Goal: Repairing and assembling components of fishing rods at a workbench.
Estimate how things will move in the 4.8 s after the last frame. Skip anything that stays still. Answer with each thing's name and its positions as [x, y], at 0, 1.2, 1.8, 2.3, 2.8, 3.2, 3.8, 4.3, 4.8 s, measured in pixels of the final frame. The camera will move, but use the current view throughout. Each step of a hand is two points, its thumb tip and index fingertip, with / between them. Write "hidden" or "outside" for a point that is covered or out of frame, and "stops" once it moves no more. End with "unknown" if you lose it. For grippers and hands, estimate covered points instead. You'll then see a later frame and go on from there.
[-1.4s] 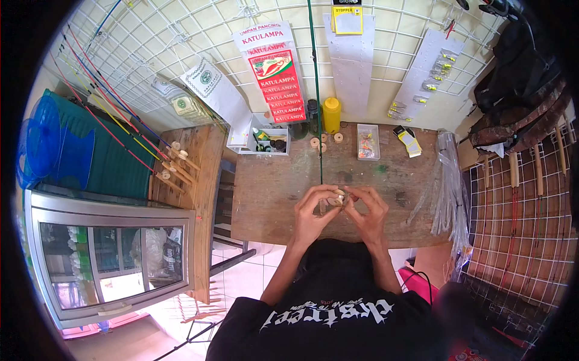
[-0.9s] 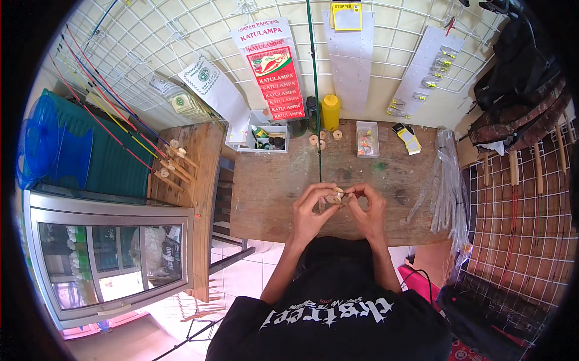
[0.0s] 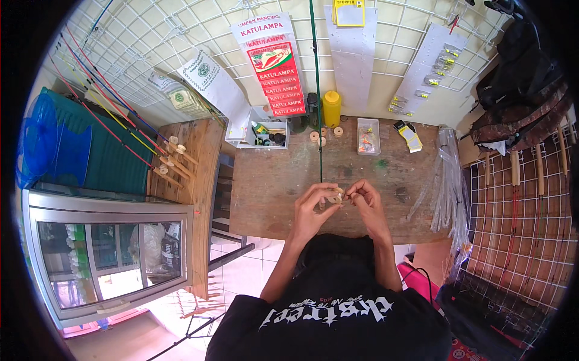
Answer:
wooden spool of fishing line: [335, 196] [333, 203] [309, 205] [295, 209] [290, 217] [281, 203] [299, 202] [314, 209] [305, 201]
left hand: [339, 206]/[335, 194] [330, 209]/[327, 195] [307, 209]/[305, 197] [294, 214]/[291, 202] [289, 221]/[286, 209] [282, 207]/[280, 195] [297, 203]/[302, 195] [310, 209]/[316, 203] [303, 205]/[305, 195]
right hand: [352, 194]/[349, 192] [344, 197]/[345, 194] [356, 193]/[357, 189] [350, 168]/[352, 167] [348, 172]/[346, 177] [349, 174]/[347, 169] [348, 174]/[348, 166] [308, 218]/[313, 197] [306, 210]/[310, 192]

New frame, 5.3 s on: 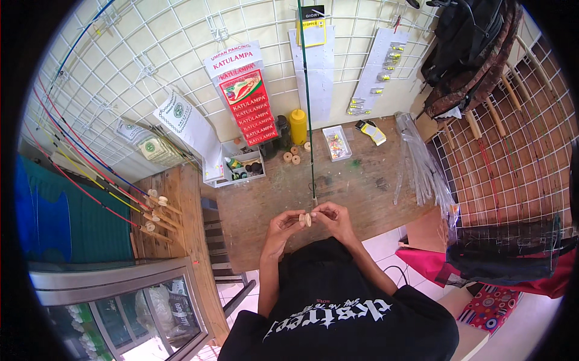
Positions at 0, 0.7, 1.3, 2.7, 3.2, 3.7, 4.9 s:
wooden spool of fishing line: [305, 219] [271, 211] [275, 226] [288, 231] [288, 231] [288, 231] [336, 227]
left hand: [303, 224]/[303, 213] [267, 213]/[267, 206] [283, 225]/[278, 220] [284, 171]/[279, 164] [297, 170]/[299, 159] [290, 218]/[285, 209] [341, 231]/[336, 224]
right hand: [314, 215]/[312, 212] [334, 198]/[331, 194] [349, 193]/[348, 191] [301, 170]/[299, 159] [317, 163]/[316, 145] [339, 200]/[336, 190] [342, 227]/[336, 223]

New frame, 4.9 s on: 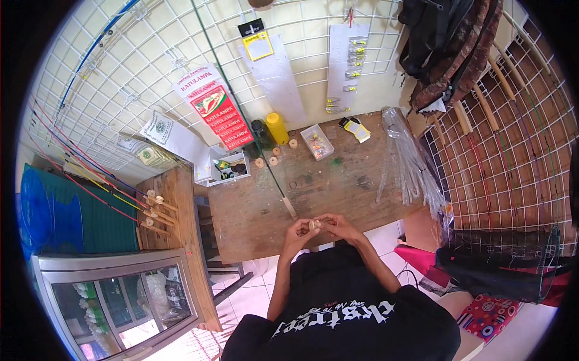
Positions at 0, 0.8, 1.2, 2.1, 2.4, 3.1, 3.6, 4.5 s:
wooden spool of fishing line: [314, 225] [270, 222] [256, 231] [279, 219] [278, 219] [276, 220] stops
left hand: [317, 229]/[315, 221] [269, 226]/[270, 223] [255, 232]/[255, 231] [284, 220]/[277, 217] [282, 214]/[275, 208] [293, 211]/[292, 213] [267, 206]/[267, 208] [269, 211]/[269, 214]
right hand: [319, 224]/[316, 221] [351, 221]/[350, 224] [359, 199]/[359, 201] [370, 179]/[372, 183] [314, 200]/[317, 199] [314, 205]/[316, 204] [335, 191]/[338, 192] [360, 170]/[359, 176]

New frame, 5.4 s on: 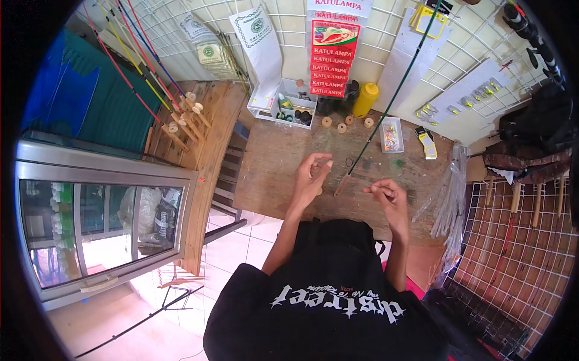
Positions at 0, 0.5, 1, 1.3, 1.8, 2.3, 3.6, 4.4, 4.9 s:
green fishing rod with wooden handle: [402, 83] [402, 83] [402, 83] [402, 83] [402, 83] [402, 83] [390, 81] [393, 81] [378, 65]
left hand: [330, 166]/[327, 158] [354, 180]/[354, 171] [353, 184]/[353, 181] [352, 177]/[352, 174] [357, 151]/[355, 145] [360, 149]/[357, 145] [358, 139]/[356, 136] [357, 138]/[355, 133] [346, 145]/[344, 139]
right hand: [373, 188]/[372, 186] [355, 185]/[355, 183] [352, 189]/[352, 185] [352, 188]/[352, 184] [360, 186]/[359, 183] [360, 186]/[360, 183] [374, 188]/[374, 184] [366, 139]/[368, 132] [354, 147]/[356, 141]

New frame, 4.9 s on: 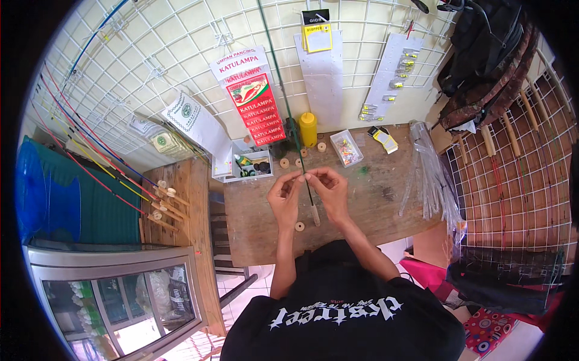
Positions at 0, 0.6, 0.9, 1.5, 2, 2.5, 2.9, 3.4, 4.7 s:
green fishing rod with wooden handle: [286, 104] [261, 93] [267, 93] [287, 97] [296, 95] [303, 99] [311, 98] [313, 97] [316, 93]
left hand: [300, 179]/[298, 174] [295, 185]/[294, 179] [297, 186]/[295, 176] [303, 178]/[301, 171] [311, 174]/[304, 166] [313, 171]/[308, 166] [317, 173]/[311, 168] stops
right hand: [308, 177]/[307, 172] [304, 186]/[307, 183] [305, 188]/[308, 183] [318, 179]/[319, 178] [322, 166]/[323, 163] [314, 141]/[315, 132] [310, 114]/[316, 102] [312, 104]/[319, 99] [314, 97]/[319, 85]

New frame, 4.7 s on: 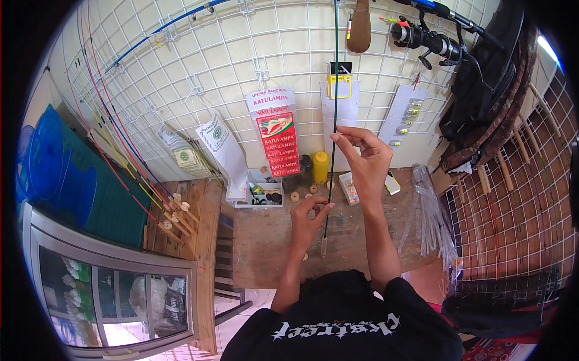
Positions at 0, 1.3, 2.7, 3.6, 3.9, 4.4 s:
green fishing rod with wooden handle: [335, 134] [377, 149] [363, 205] [396, 200] stops
left hand: [331, 206]/[325, 201] [336, 205]/[334, 200] [341, 224]/[340, 210] [343, 225]/[345, 218] stops
right hand: [336, 138]/[340, 128] [404, 136]/[404, 135] [374, 203]/[374, 204] [426, 189]/[425, 189] [427, 189]/[428, 187] [431, 187]/[432, 185]

